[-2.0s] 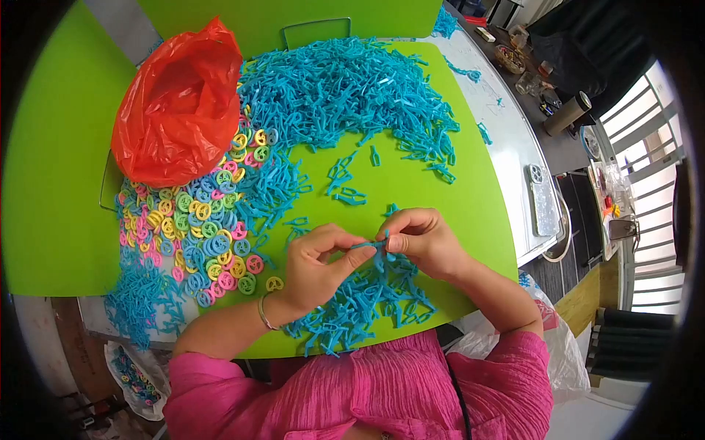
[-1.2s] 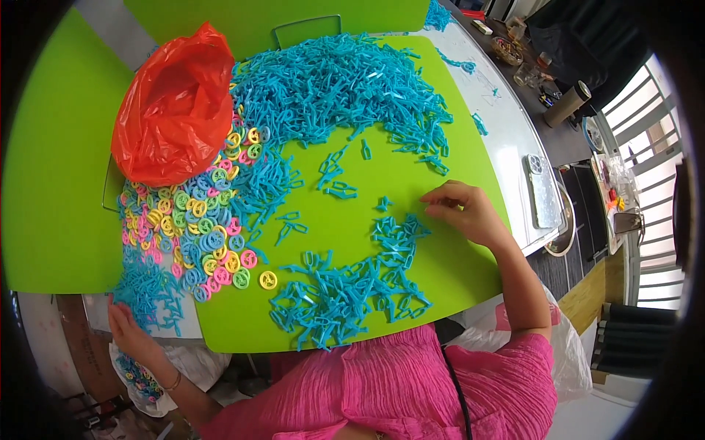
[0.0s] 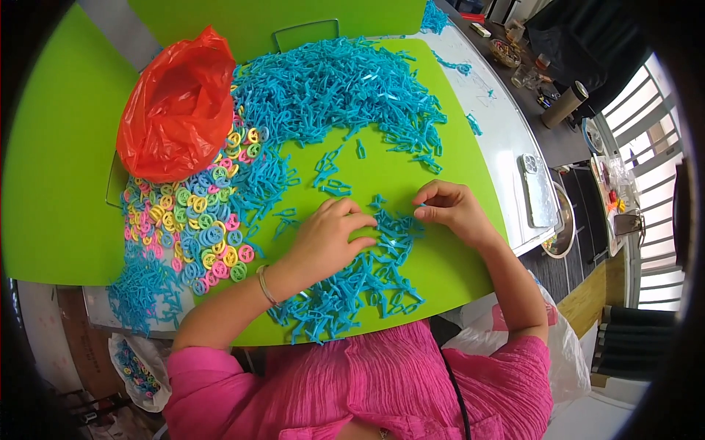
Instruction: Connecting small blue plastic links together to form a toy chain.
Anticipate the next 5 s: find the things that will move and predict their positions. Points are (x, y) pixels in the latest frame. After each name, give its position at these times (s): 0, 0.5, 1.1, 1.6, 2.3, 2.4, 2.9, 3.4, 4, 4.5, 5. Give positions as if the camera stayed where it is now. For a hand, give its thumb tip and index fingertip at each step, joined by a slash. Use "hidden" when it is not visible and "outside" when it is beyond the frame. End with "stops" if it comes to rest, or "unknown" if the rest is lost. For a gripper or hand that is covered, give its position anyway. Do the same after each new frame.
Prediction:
small blue plastic connector: (422, 206) (415, 207) (396, 208) (379, 209) (381, 206) (384, 211) (380, 214) (376, 215) (375, 217) hidden hidden
blue plastic link piece: hidden hidden hidden hidden (372, 209) (373, 211) (372, 213) (372, 215) (370, 217) (348, 257) (383, 187)
left hand: (370, 239)/(371, 225) (376, 223)/(373, 217) (253, 198)/(252, 189) (363, 218)/(372, 214) (361, 212)/(371, 215) (361, 212)/(370, 215) (361, 214)/(370, 209) (362, 216)/(369, 212) (360, 223)/(362, 214) (406, 281)/(415, 273) (359, 202)/(360, 184)
right hand: (418, 212)/(418, 202) (416, 212)/(411, 205) (398, 236)/(392, 228) (379, 219)/(377, 204) (391, 208)/(388, 203) (394, 210)/(390, 205) (387, 215)/(385, 213) (385, 214)/(384, 216) (382, 223)/(383, 224) (364, 237)/(366, 236) (403, 178)/(393, 176)

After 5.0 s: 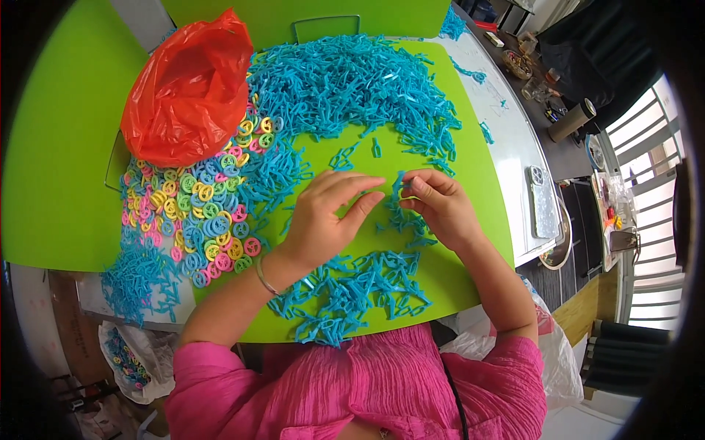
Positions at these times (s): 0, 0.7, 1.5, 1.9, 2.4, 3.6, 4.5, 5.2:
blue plastic link piece: (398, 187) (423, 177) (397, 245) (357, 311) (372, 240) (373, 267) (373, 259) (367, 274)
left hand: (376, 201)/(379, 183) (273, 348)/(283, 344) (329, 348)/(362, 336) (332, 282)/(365, 301) (362, 255)/(362, 231) (369, 273)/(359, 268) (365, 256)/(355, 270) (362, 264)/(355, 267)
right hand: (418, 180)/(408, 178) (440, 165)/(426, 166) (408, 249)/(400, 245) (371, 311)/(360, 307) (384, 264)/(383, 255) (383, 273)/(384, 270) (386, 260)/(384, 261) (378, 272)/(377, 270)

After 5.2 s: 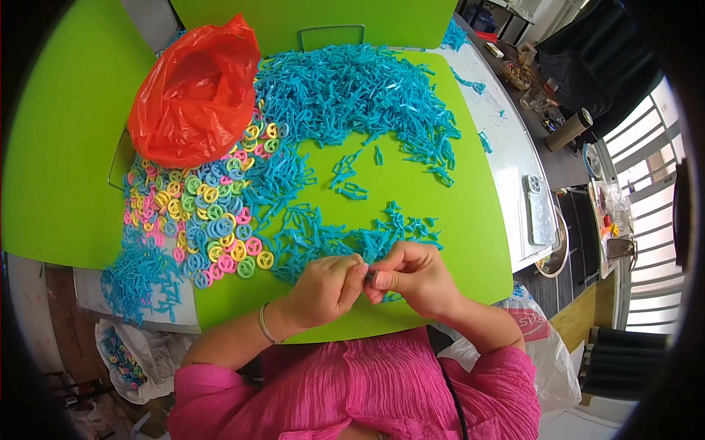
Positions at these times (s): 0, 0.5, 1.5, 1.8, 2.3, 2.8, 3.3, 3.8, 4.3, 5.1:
blue plastic link piece: (369, 276) (374, 267) (352, 242) (346, 227) (353, 231) (357, 238) (355, 234) (331, 237) (334, 230) (335, 227)
blue plastic link: hidden hidden (418, 160) (403, 169) (368, 226) (364, 234) hidden hidden hidden hidden
blue plastic link: hidden hidden hidden hidden hidden hidden hidden (429, 167) (425, 169) (389, 206)
left hand: (365, 267)/(358, 270) (373, 266)/(362, 235) (346, 232)/(364, 220) (347, 230)/(360, 218) (354, 240)/(366, 224) (359, 249)/(366, 234) (358, 246)/(363, 238) (353, 250)/(347, 239) (354, 245)/(339, 227) (355, 245)/(343, 214)
right hand: (380, 274)/(379, 273) (377, 270)/(366, 242) (423, 171)/(422, 160) (413, 179)/(411, 173) (389, 231)/(383, 223) (384, 244)/(379, 233) (394, 236)/(392, 222) (428, 169)/(429, 165) (426, 169)/(428, 164) (388, 209)/(377, 202)

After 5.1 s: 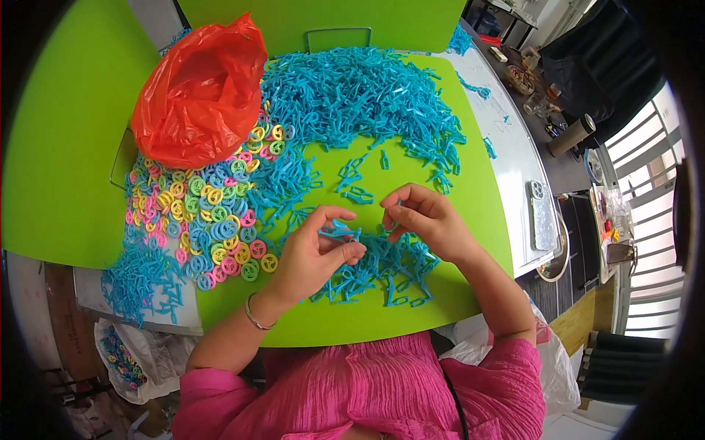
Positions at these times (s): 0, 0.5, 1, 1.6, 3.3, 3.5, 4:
blue plastic link piece: (340, 232) (357, 237) hidden hidden (352, 229) (356, 228) (365, 238)
blue plastic link: (395, 212) (388, 213) (394, 206) (401, 202) (380, 229) stops
left hand: (360, 250)/(349, 219) (353, 242)/(347, 199) (356, 263)/(349, 240) (351, 288)/(340, 284) (342, 228)/(348, 218) (345, 233)/(354, 221) (352, 236)/(359, 238)
right hand: (394, 215)/(383, 207) (390, 215)/(372, 213) (398, 204)/(385, 207) (406, 204)/(394, 204) (387, 234)/(380, 228) stops

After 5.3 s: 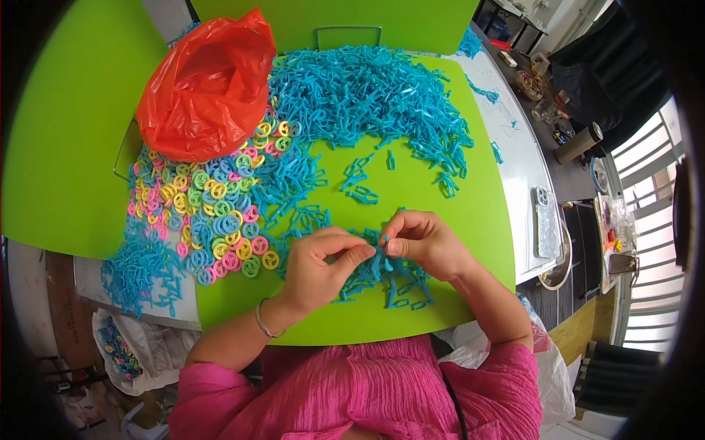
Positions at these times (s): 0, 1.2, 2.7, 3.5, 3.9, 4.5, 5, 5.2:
blue plastic link piece: (378, 257) (109, 276) hidden hidden hidden hidden hidden hidden
blue plastic link: hidden hidden (385, 223) (368, 236) (372, 230) (372, 237) hidden hidden
left hand: (368, 252)/(365, 249) (113, 266)/(107, 258) (361, 236)/(376, 220) (357, 239)/(376, 223) (360, 244)/(378, 220) (359, 248)/(372, 222) (354, 236)/(369, 220) (356, 234)/(368, 224)
right hand: (387, 245)/(385, 242) (415, 201)/(413, 190) (393, 224)/(395, 210) (394, 246)/(386, 238) (384, 236)/(393, 229) (382, 246)/(387, 240) (408, 214)/(406, 209) (464, 177)/(465, 171)

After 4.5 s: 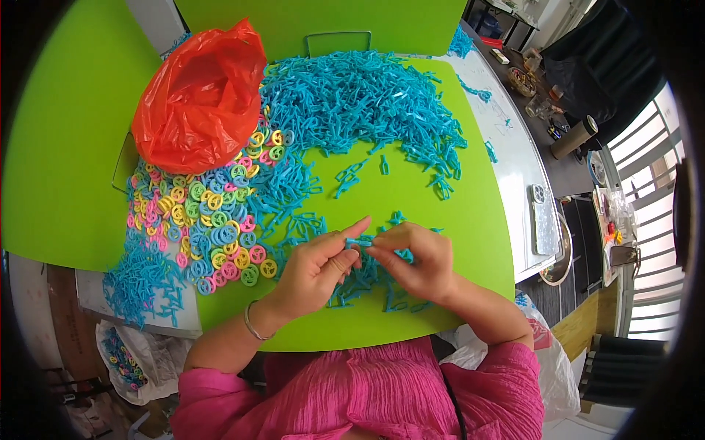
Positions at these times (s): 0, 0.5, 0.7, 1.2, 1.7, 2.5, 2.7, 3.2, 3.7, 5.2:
blue plastic link piece: (357, 242) (341, 235) (343, 239) (340, 249) (362, 245) (373, 252) (372, 251) (368, 244) (367, 246) (353, 221)
blue plastic link: hidden hidden (447, 184) (447, 178) (423, 189) (380, 236) (384, 236) (382, 231) (375, 240) hidden
left hand: (354, 254)/(367, 228) (349, 243)/(364, 226) (351, 241)/(363, 230) (359, 261)/(362, 247) (361, 264)/(360, 253) unknown
right hand: (378, 252)/(382, 245) (402, 218)/(401, 214) (459, 178)/(459, 173) (451, 187)/(450, 177) (433, 199)/(430, 193) (387, 231)/(378, 233) (391, 226)/(379, 229) (389, 231)/(380, 232) (383, 243)/(378, 240) (447, 170)/(447, 164)

